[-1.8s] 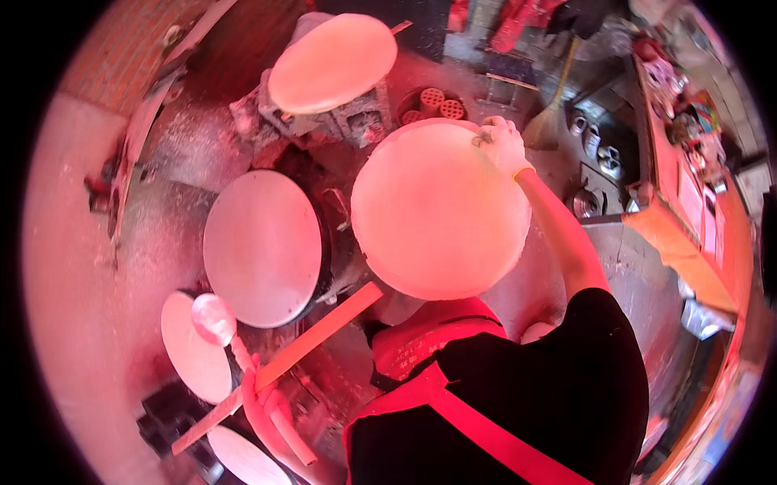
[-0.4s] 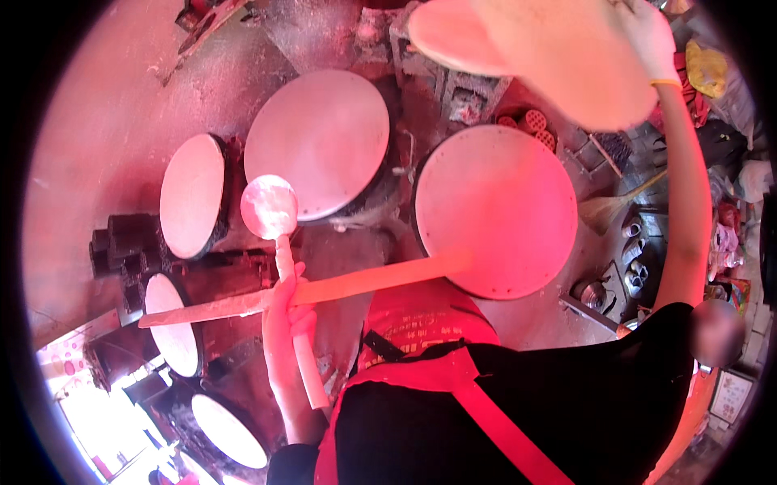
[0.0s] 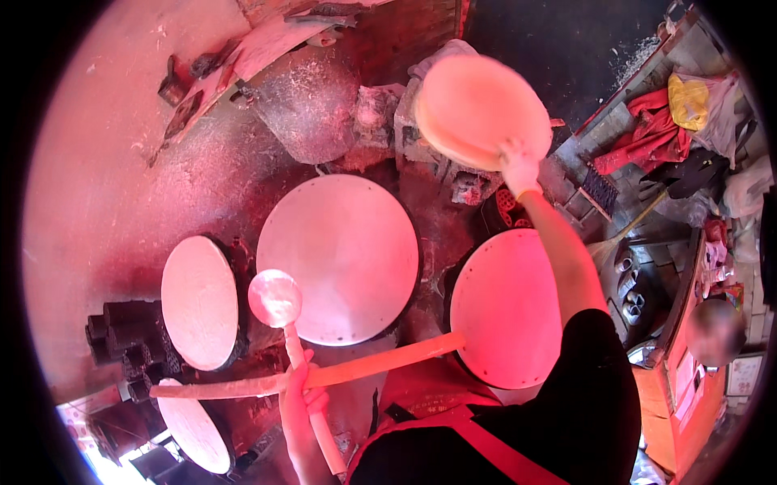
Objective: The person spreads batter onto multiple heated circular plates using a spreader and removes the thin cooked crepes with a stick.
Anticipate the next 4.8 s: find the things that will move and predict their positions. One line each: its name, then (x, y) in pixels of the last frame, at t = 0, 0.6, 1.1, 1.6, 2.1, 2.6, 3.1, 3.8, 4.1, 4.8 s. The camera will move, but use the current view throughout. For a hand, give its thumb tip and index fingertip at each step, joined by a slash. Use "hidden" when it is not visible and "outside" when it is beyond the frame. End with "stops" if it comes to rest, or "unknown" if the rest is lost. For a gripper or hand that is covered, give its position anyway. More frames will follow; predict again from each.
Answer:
metal ladle with wooden handle: (294, 348) (350, 450) outside outside outside hidden outside (253, 472) (235, 321) (318, 217)
long flat wooden spreader stick: (310, 377) (371, 456) outside outside outside outside outside (442, 290) (393, 288) (393, 288)
left hand: (300, 364)/(308, 351) (354, 457)/(358, 445) outside outside outside unknown
right hand: (504, 156)/(499, 142) (392, 431)/(375, 401) (408, 478)/(397, 478) outside outside outside outside (505, 326)/(474, 325) (435, 304)/(405, 269) (391, 302)/(401, 276)

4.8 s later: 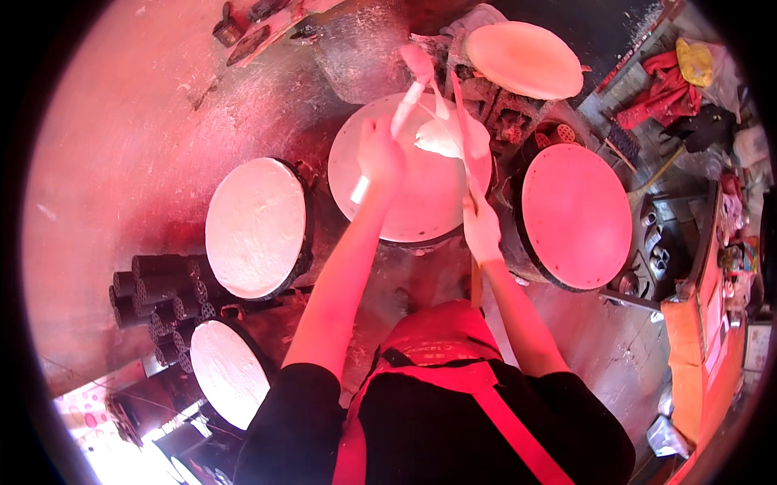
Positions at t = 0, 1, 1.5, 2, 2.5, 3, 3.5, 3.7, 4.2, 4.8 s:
metal ladle with wooden handle: (402, 113) (339, 173) (333, 168) (345, 264) (382, 349) (382, 365) (376, 366) (357, 337) (309, 378) (317, 384)
long flat wooden spreader stick: (469, 182) (459, 206) (425, 188) (433, 191) (425, 178) (430, 168) (447, 195) (452, 189) (361, 221) (410, 254)
left hand: (389, 136)/(391, 130) (349, 187)/(346, 184) (343, 182)/(331, 175) (362, 270)/(366, 275) (400, 345)/(402, 349) (396, 361)/(400, 361) (391, 365)/(395, 366) (375, 345)/(372, 341) (325, 390)/(327, 380) (331, 394)/(334, 385)
right hand: (467, 196)/(476, 169) (459, 213)/(461, 197) (436, 203)/(428, 189) (444, 203)/(434, 190) (431, 183)/(425, 172) (465, 174)/(451, 169) (507, 199)/(491, 195) (495, 215)/(485, 207) (366, 233)/(367, 220) (413, 259)/(414, 243)

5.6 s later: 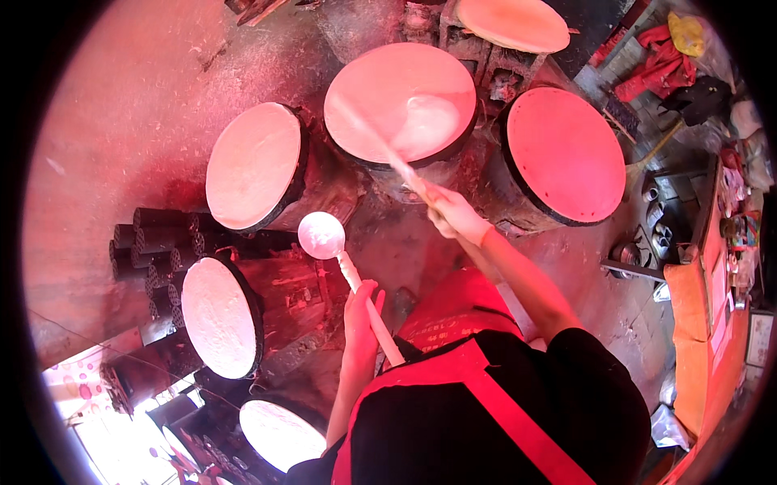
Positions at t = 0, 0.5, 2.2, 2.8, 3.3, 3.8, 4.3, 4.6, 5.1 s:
metal ladle with wooden handle: (350, 274) (381, 259) (377, 225) (648, 116) (595, 140) (604, 97) (464, 250) (433, 291) (449, 336)
long flat wooden spreader stick: (413, 179) (438, 144) (461, 238) (617, 230) (615, 220) (608, 206) (613, 218) (587, 175) (592, 177)
left hand: (369, 286)/(369, 280) (405, 266)/(405, 265) (373, 226)/(380, 233) (658, 97)/(669, 109) (587, 156)/(585, 148) (584, 119)/(582, 117) (483, 262)/(479, 268) (451, 294)/(449, 299) (462, 332)/(462, 334)
right hand: (434, 195)/(422, 187) (460, 160)/(447, 150) (491, 272)/(488, 256) (622, 243)/(613, 247) (610, 244)/(618, 230) (610, 218)/(607, 206) (606, 223)/(606, 211) (593, 194)/(587, 182) (600, 185)/(592, 172)

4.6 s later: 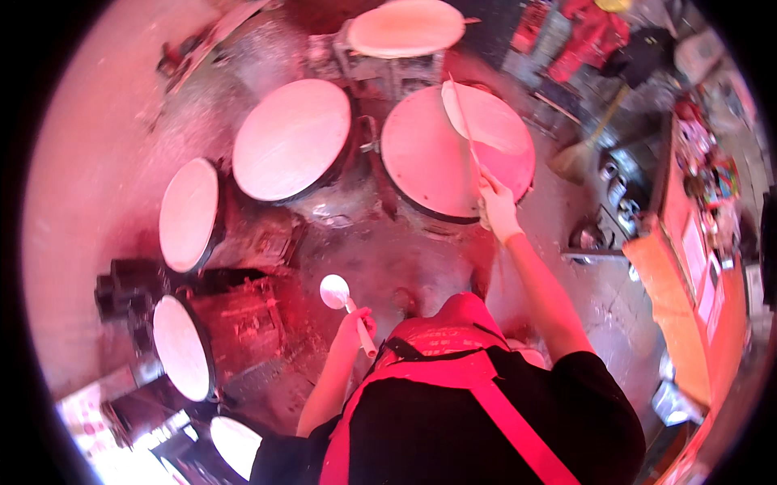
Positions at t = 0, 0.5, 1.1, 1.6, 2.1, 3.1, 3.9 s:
metal ladle with wooden handle: (348, 307) (377, 349) (400, 372) (407, 374) (376, 373) (306, 362) (370, 310)
long flat wooden spreader stick: (475, 164) (486, 164) (489, 165) (478, 165) (515, 184) (399, 215) (503, 232)
left hand: (367, 308)/(366, 313) (390, 344)/(391, 346) (420, 376)/(421, 374) (432, 381)/(426, 372) (398, 384)/(398, 375) (322, 367)/(325, 362) (390, 316)/(390, 309)
right hand: (483, 182)/(479, 171) (497, 171)/(488, 159) (516, 178)/(501, 170) (521, 169)/(504, 168) (541, 197)/(528, 188) (398, 220)/(400, 209) (508, 236)/(501, 223)

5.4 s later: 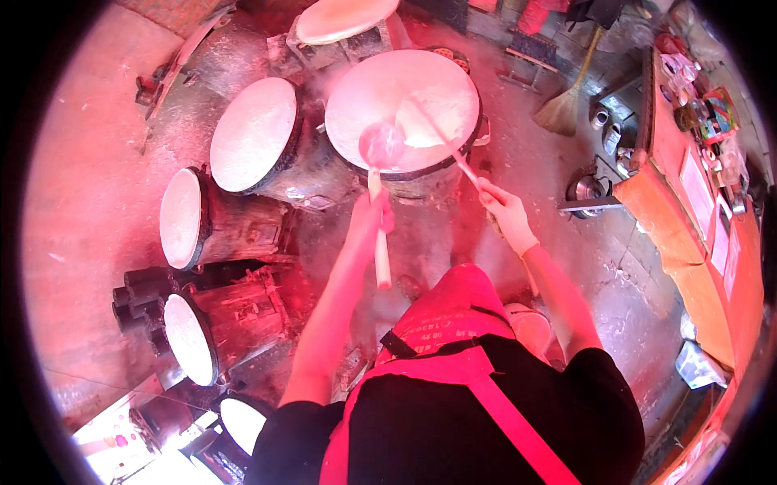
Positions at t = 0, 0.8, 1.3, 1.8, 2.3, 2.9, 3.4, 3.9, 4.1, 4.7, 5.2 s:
metal ladle with wooden handle: (376, 194) (365, 211) (351, 262) (340, 254) (283, 299) (183, 326) (180, 304) (167, 273) (161, 257) (143, 229) (176, 197)
long flat wooden spreader stick: (467, 173) (436, 176) (476, 172) (458, 184) (314, 186) (175, 276) (139, 160) outside outside (370, 33) (212, 168)
thin round cooked crepe: (181, 218) (181, 218) (181, 218) (181, 218) (181, 218) (182, 224) (170, 178) outside outside (343, 16) (343, 16)
left hand: (387, 192)/(383, 202) (372, 215)/(372, 221) (356, 269)/(363, 266) (339, 264)/(350, 257) (287, 302)/(292, 293) (186, 321)/(188, 319) (181, 302)/(184, 300) (170, 279)/(174, 270) (155, 265)/(158, 253) (146, 235)/(151, 232) (179, 208)/(179, 207)
right hand: (487, 194)/(481, 182) (473, 213)/(469, 196) (522, 232)/(518, 208) (501, 225)/(494, 201) (350, 210)/(348, 212) (192, 266)/(187, 252) (146, 165)/(147, 167) outside outside (364, 33)/(365, 39) (227, 181)/(227, 178)

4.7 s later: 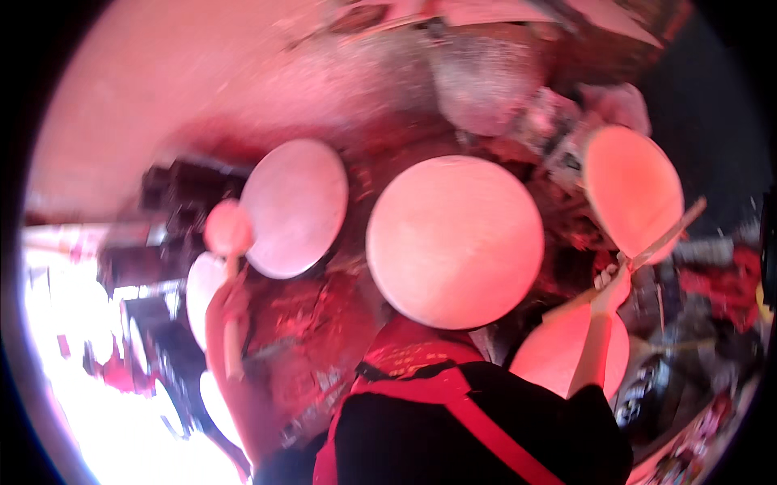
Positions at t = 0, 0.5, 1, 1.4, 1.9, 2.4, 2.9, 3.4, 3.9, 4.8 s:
metal ladle with wooden handle: (231, 269) (294, 184) (234, 191) (235, 296) (232, 325) (247, 336) (254, 352) (263, 373) (242, 347) (246, 397)
long flat wooden spreader stick: (631, 264) (371, 220) (318, 220) (315, 237) (314, 228) (327, 204) (327, 181) (291, 205) (327, 231) (281, 299)
left hand: (234, 290)/(243, 282) (291, 202)/(291, 199) (240, 218)/(240, 215) (244, 298)/(244, 305) (244, 324)/(245, 327) (259, 336)/(264, 337) (265, 348)/(268, 340) (275, 369)/(276, 362) (255, 353)/(259, 343) (257, 402)/(257, 393)
right hand: (628, 260)/(621, 254) (382, 269)/(383, 259) (316, 225)/(322, 206) (316, 251)/(320, 234) (314, 236)/(319, 221) (325, 210)/(329, 199) (333, 192)/(331, 183) (318, 200)/(315, 198) (340, 243)/(342, 232) (280, 301)/(282, 291)

